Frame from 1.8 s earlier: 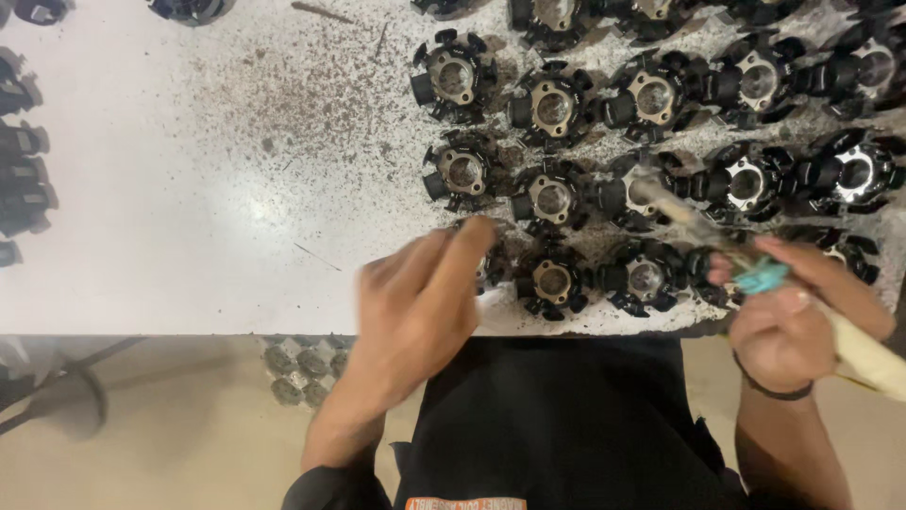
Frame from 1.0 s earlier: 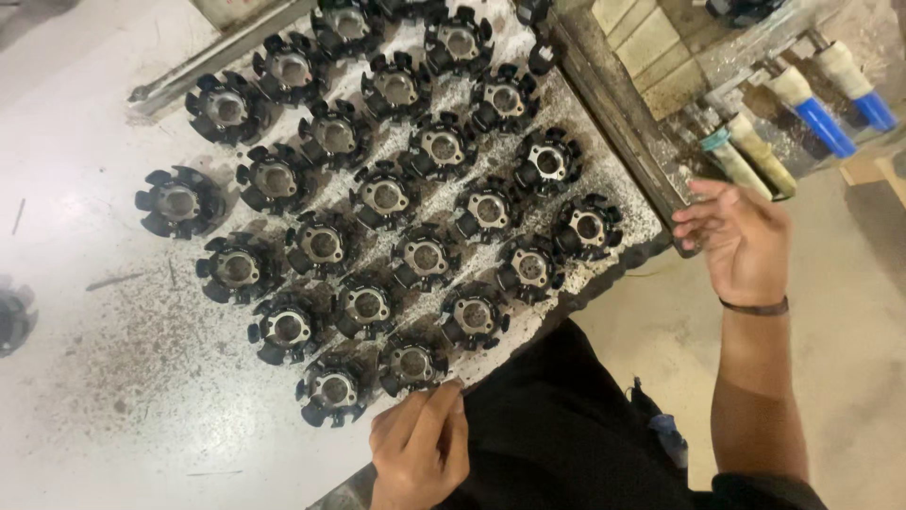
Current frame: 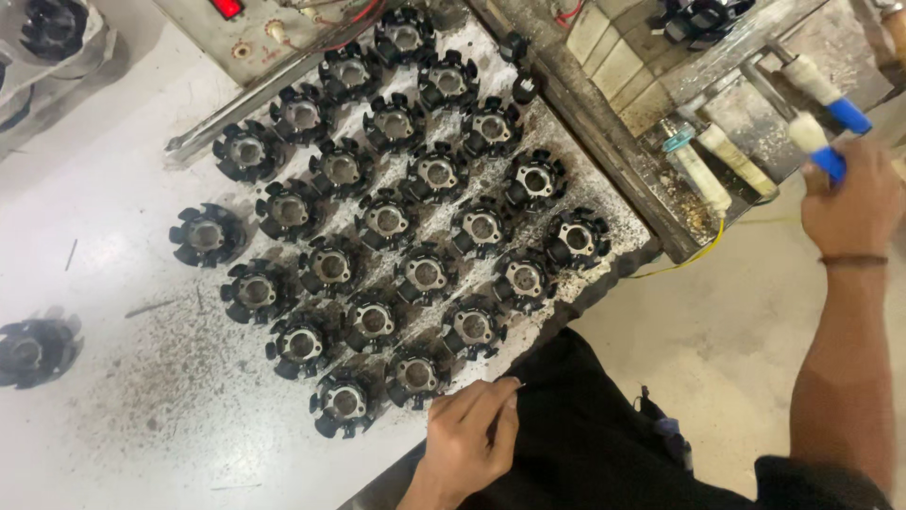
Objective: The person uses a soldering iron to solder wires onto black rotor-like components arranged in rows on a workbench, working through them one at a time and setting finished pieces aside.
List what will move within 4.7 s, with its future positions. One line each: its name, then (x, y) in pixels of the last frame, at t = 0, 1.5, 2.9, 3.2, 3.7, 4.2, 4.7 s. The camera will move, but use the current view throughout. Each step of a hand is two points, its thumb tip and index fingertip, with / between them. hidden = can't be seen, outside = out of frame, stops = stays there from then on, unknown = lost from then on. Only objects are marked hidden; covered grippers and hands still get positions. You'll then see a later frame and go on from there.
blue-handled soldering iron: (817, 144) (439, 250) (430, 254) (429, 256) (400, 188) (370, 191) (367, 188)
thin solder wire: (520, 384) (324, 446) (342, 449) (343, 451) (329, 446) (316, 441) (314, 433)
left hand: (511, 394)/(514, 382) (325, 292)/(322, 274) (336, 299)/(336, 284) (333, 302)/(331, 283) (178, 271)/(181, 250) (289, 249)/(290, 232) (288, 233)/(292, 221)
right hand: (807, 172)/(832, 160) (449, 260)/(440, 249) (449, 265)/(442, 251) (449, 265)/(440, 253) (418, 192)/(412, 178) (382, 201)/(380, 192) (384, 198)/(380, 192)

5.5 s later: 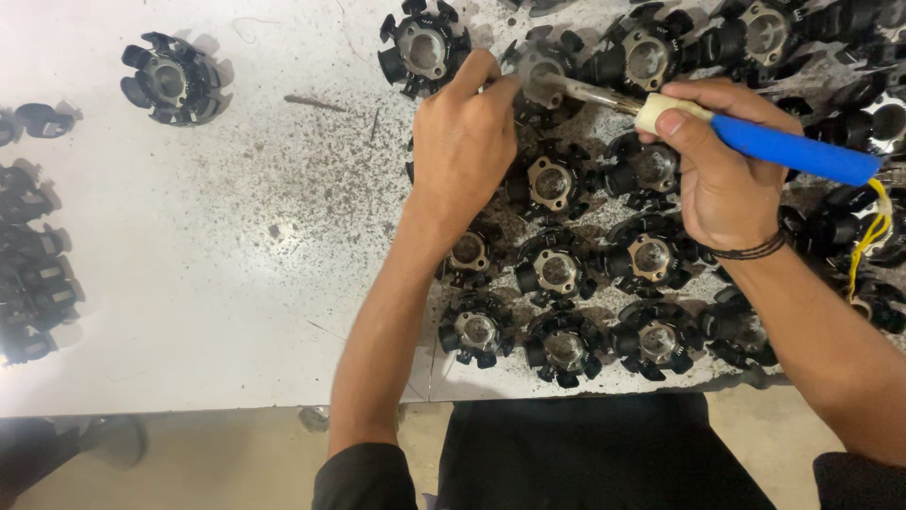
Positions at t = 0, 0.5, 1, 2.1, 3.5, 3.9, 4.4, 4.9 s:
blue-handled soldering iron: (715, 127) (809, 104) outside outside outside outside outside outside
thin solder wire: (433, 326) (433, 332) (389, 297) (410, 299) (464, 224) (458, 228) (466, 225) (478, 221)
left hand: (499, 98)/(511, 83) (485, 89)/(497, 82) outside outside outside outside outside outside
right hand: (670, 122)/(670, 108) (778, 83)/(765, 59) outside outside outside outside outside outside

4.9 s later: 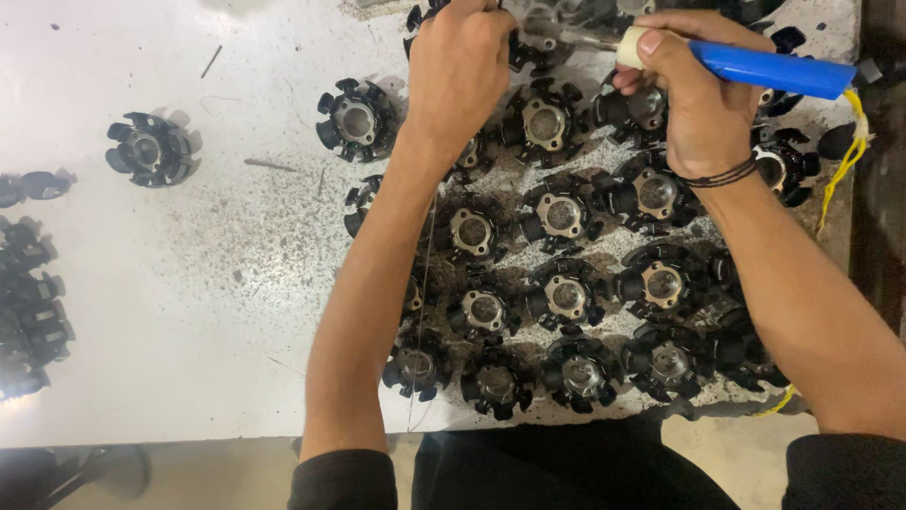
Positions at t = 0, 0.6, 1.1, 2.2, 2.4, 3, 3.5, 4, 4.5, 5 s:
blue-handled soldering iron: (688, 55) (689, 53) (736, 44) (686, 68) (682, 69) (693, 175) (692, 172) (695, 171) (691, 172) (688, 175)
thin solder wire: (426, 262) (427, 262) (417, 266) (415, 263) (418, 262) (413, 379) (412, 384) (411, 389) (452, 332) (495, 274)
left hand: (497, 34)/(504, 27) (496, 36)/(503, 27) (480, 30)/(478, 22) (474, 38)/(490, 13) (481, 29)/(494, 14) (500, 137)/(510, 124) (505, 134)/(518, 124) (507, 139)/(513, 129) (507, 133)/(514, 122) (505, 130)/(516, 115)
right hand: (659, 38)/(648, 28) (655, 44)/(641, 33) (685, 32)/(675, 14) (655, 48)/(641, 37) (652, 56)/(637, 43) (660, 160)/(647, 149) stops

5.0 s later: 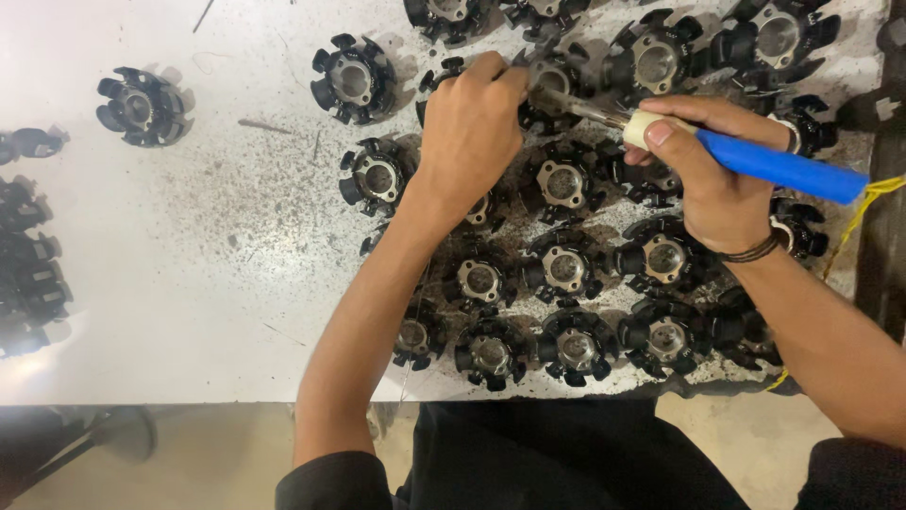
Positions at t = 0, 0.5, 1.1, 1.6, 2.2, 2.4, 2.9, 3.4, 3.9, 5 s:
blue-handled soldering iron: (697, 143) (722, 246) (723, 245) (729, 245) (735, 244) (729, 243) (776, 332) (722, 352) stops
thin solder wire: (492, 245) (539, 183) hidden hidden hidden hidden hidden (411, 383) stops
left hand: (508, 96)/(520, 79) (517, 211)/(530, 178) (531, 201)/(539, 187) (527, 208)/(538, 190) (529, 208)/(538, 186) (524, 209)/(536, 188) (506, 253)/(516, 231) (533, 295)/(538, 273) stops
right hand: (663, 124)/(651, 111) (687, 232)/(675, 219) (686, 226)/(671, 216) (691, 229)/(677, 218) (693, 227)/(683, 217) (688, 226)/(675, 217) (733, 308)/(717, 279) (685, 336)/(673, 313) (686, 335)/(673, 313) (691, 343)/(677, 319)

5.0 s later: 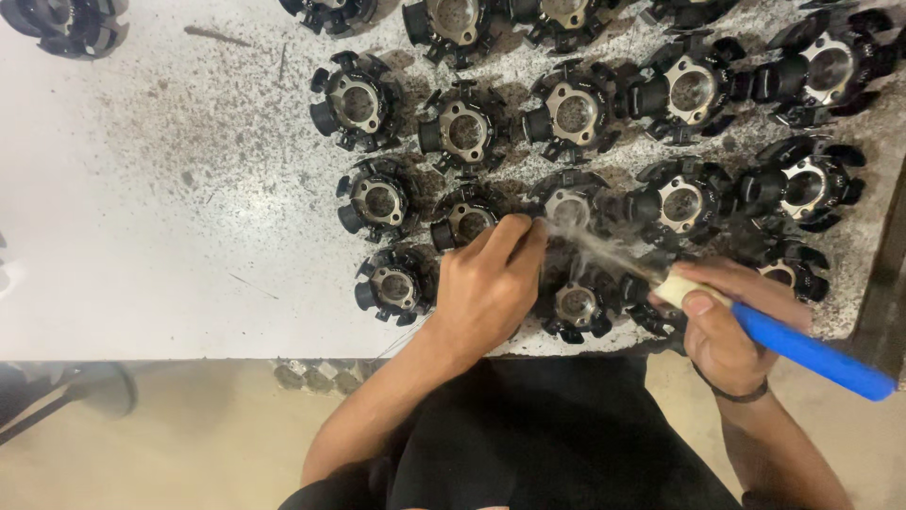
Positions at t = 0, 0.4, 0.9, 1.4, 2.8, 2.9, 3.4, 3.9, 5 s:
blue-handled soldering iron: (732, 312) (725, 315) (760, 382) (707, 421) (722, 413) (711, 428) (719, 422) (823, 410) (797, 427)
thin solder wire: (401, 336) (401, 336) (393, 351) (421, 356) hidden hidden hidden hidden hidden
left hand: (529, 251)/(540, 223) (524, 243)/(540, 216) (502, 290)/(514, 268) (533, 333)/(544, 308) (529, 340)/(543, 310) (525, 341)/(542, 309) (522, 338)/(538, 312) (629, 306)/(679, 273) (594, 329)/(627, 296)
right hand: (697, 300)/(683, 275) (688, 300)/(675, 274) (727, 368)/(709, 327) (677, 402)/(664, 367) (688, 399)/(670, 364) (675, 408)/(665, 371) (683, 402)/(672, 363) (794, 388)/(775, 377) (760, 394)/(743, 370)

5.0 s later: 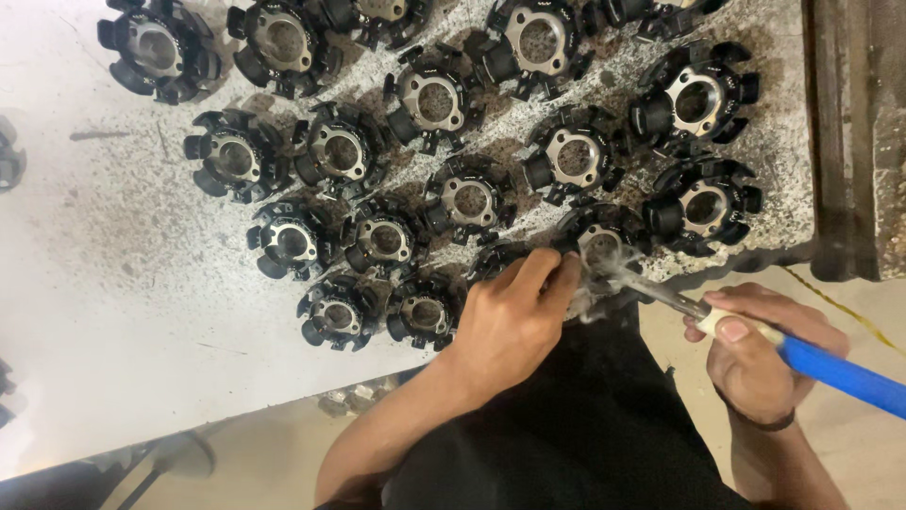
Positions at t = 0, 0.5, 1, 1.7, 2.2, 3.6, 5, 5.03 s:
blue-handled soldering iron: (783, 347) (790, 339) (866, 291) (767, 231) (767, 232) (753, 91) (757, 89) (750, 93)
thin solder wire: hidden hidden hidden (552, 169) (552, 167) (413, 342) (424, 342) (423, 342)
left hand: (550, 302)/(569, 261) (553, 293)/(564, 265) (563, 293)/(572, 260) (532, 204)/(543, 180) (538, 199)/(550, 173) (468, 68)/(506, 14) (493, 93)/(501, 74) (492, 94)/(500, 76)
right hand: (736, 322)/(718, 300) (730, 319)/(718, 313) (807, 264)/(813, 255) (704, 204)/(694, 190) (707, 202)/(694, 188) (704, 71)/(687, 52) stops

